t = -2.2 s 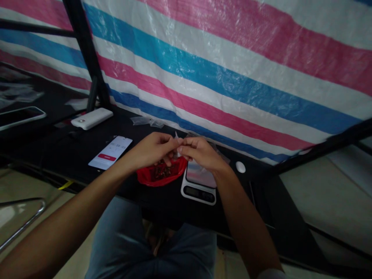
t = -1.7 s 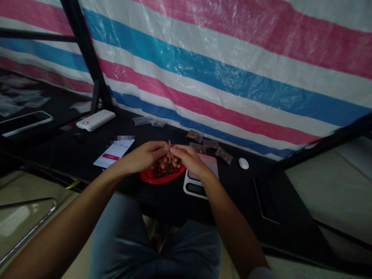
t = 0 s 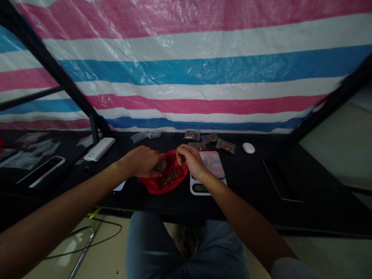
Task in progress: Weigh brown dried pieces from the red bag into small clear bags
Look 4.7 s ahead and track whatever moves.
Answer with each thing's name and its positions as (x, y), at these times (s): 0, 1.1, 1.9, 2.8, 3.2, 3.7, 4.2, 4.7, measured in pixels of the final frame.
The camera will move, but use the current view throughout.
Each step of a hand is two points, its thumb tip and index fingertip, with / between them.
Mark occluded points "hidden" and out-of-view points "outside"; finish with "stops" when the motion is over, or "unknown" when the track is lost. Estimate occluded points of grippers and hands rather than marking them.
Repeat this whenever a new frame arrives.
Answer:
small clear zip bag: (161, 165) (162, 163) (203, 135) (197, 134) stops
small clear zip bag: (226, 146) (226, 146) (223, 144) (204, 140) (198, 151) (194, 152) (167, 158) (157, 165)
left hand: (161, 174)/(164, 161) (160, 169)/(165, 163) (207, 142)/(205, 127) (205, 144)/(201, 140) (198, 151)/(195, 149) (201, 160)/(200, 142) (172, 166)/(175, 151) (158, 165)/(160, 161)
right hand: (177, 148)/(178, 155) (184, 140)/(183, 149) (224, 149)/(224, 143) (200, 147)/(203, 146) (199, 152)/(202, 154) (198, 148)/(200, 151) (202, 145)/(200, 148) (202, 147)/(202, 151)

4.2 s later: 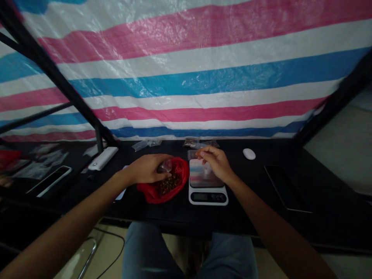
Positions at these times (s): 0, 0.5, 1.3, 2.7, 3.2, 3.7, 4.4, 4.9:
small clear zip bag: (165, 167) (156, 173) (161, 169) (162, 167) (165, 163) (174, 153) (197, 144) (195, 145)
small clear zip bag: (193, 154) (193, 154) (193, 154) (193, 154) (193, 154) (193, 154) (214, 147) (208, 142)
left hand: (170, 174)/(174, 159) (157, 174)/(159, 169) (159, 169)/(160, 167) (161, 171)/(170, 165) (164, 170)/(177, 159) (175, 157)/(184, 149) (198, 147)/(198, 146) (200, 139)/(200, 143)
right hand: (198, 153)/(197, 156) (198, 155)/(199, 158) (203, 151)/(204, 156) (214, 147)/(213, 144) (207, 153)/(201, 155) (203, 153)/(204, 159) (219, 148)/(222, 148) (214, 144)/(218, 144)

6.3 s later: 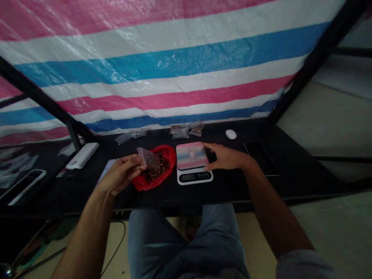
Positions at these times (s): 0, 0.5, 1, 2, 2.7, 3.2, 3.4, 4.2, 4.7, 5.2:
small clear zip bag: (149, 159) (160, 164) (154, 177) (147, 158) (150, 160) (150, 158) (150, 158) (150, 152) (187, 129) hidden
left hand: (144, 160)/(142, 160) (166, 164)/(163, 166) (163, 171)/(160, 178) (156, 161)/(154, 153) (151, 164)/(155, 153) (149, 162)/(153, 152) (149, 164)/(151, 154) (154, 158)/(155, 151) (187, 138)/(186, 125) (192, 126)/(192, 132)
right hand: (205, 168)/(198, 145) (153, 164)/(164, 162) (158, 172)/(163, 173) (183, 123)/(188, 129) (202, 124)/(203, 132) (198, 127)/(201, 135) (197, 128)/(200, 136) (201, 130)/(201, 131) (200, 136)/(200, 137) (212, 124)/(211, 127)

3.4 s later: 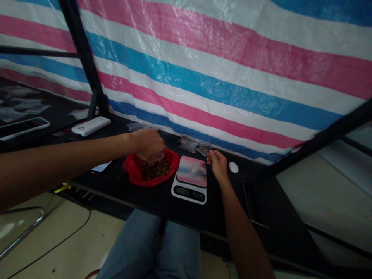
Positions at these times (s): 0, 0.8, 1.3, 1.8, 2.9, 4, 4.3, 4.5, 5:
small clear zip bag: (157, 157) (161, 151) (199, 145) hidden hidden hidden hidden hidden hidden
small clear zip bag: (203, 150) (203, 150) (207, 153) (214, 151) (199, 158) (199, 159) (198, 159) stops
left hand: (153, 161)/(158, 153) (162, 158)/(163, 151) (195, 152)/(197, 140) (207, 145)/(204, 150) (202, 147)/(202, 150) (203, 152)/(199, 156) stops
right hand: (210, 148)/(208, 156) (210, 151)/(209, 153) (206, 156)/(204, 157) (223, 151)/(220, 152) (202, 153)/(204, 151) (203, 155)/(202, 156) (201, 155)/(200, 155) (202, 155)/(200, 156) (199, 156)/(199, 158)

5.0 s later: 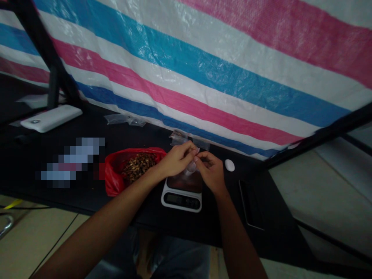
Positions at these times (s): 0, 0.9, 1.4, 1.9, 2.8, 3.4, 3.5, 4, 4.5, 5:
small clear zip bag: (191, 164) (199, 154) (197, 153) (145, 152) (139, 157) (138, 156) (138, 157) (137, 156) (134, 154) (143, 157)
left hand: (198, 151)/(195, 156) (198, 151)/(199, 145) (205, 161)/(202, 147) (147, 161)/(151, 148) (134, 159)/(139, 154) (136, 153)/(135, 152) (136, 150)/(136, 152) (136, 157)/(141, 156) (132, 158)/(142, 154) (137, 161)/(143, 157)
right hand: (194, 158)/(194, 160) (207, 155)/(206, 158) (208, 155)/(207, 158) (209, 153)/(208, 154) (208, 153)/(204, 156) stops

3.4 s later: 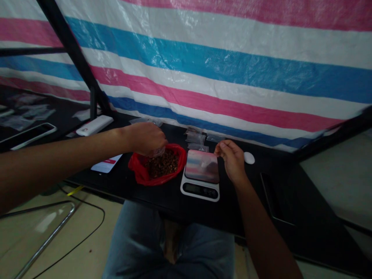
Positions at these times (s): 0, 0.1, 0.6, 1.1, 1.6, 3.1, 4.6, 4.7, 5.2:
small clear zip bag: (158, 151) (158, 152) (157, 150) (155, 149) (162, 152) (158, 145) (154, 147) (155, 144) (153, 143)
left hand: (156, 148)/(156, 148) (156, 146)/(156, 148) (157, 152)/(161, 151) (153, 153)/(162, 149) (158, 155)/(162, 151) (155, 145)/(168, 143) (159, 149)/(152, 156) (158, 149)/(154, 155) (155, 147)/(147, 151)

